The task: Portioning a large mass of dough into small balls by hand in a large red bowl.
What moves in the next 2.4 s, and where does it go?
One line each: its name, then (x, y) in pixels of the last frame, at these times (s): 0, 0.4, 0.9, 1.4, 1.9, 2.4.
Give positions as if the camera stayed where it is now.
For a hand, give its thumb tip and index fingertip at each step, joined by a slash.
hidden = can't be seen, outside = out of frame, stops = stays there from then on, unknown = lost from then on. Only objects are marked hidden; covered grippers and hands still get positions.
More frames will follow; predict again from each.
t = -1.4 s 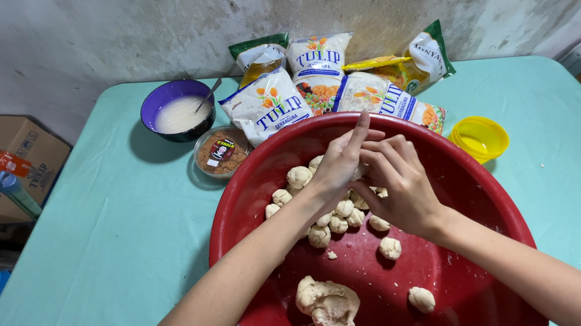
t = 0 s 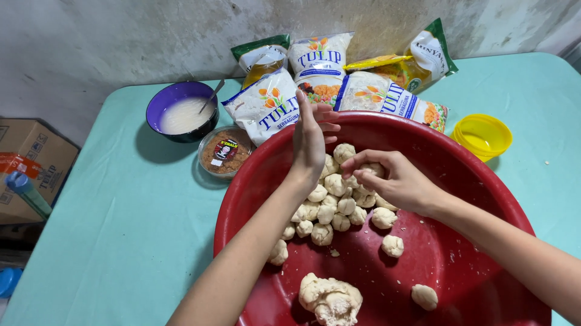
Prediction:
small dough ball: (370, 173) (364, 208) (356, 248) stops
large lump of dough: (330, 300) (330, 300) (330, 300) (323, 296) (324, 297) (315, 291)
left hand: (297, 94)/(333, 109) (297, 91)/(334, 107) (318, 93)/(346, 116) (336, 100)/(353, 123) (343, 104)/(358, 128) (350, 110)/(360, 135)
right hand: (359, 174)/(348, 174) (337, 195)/(336, 202) (358, 259)/(349, 248) outside/(311, 281) (340, 304)/(317, 277) (321, 298)/(327, 290)

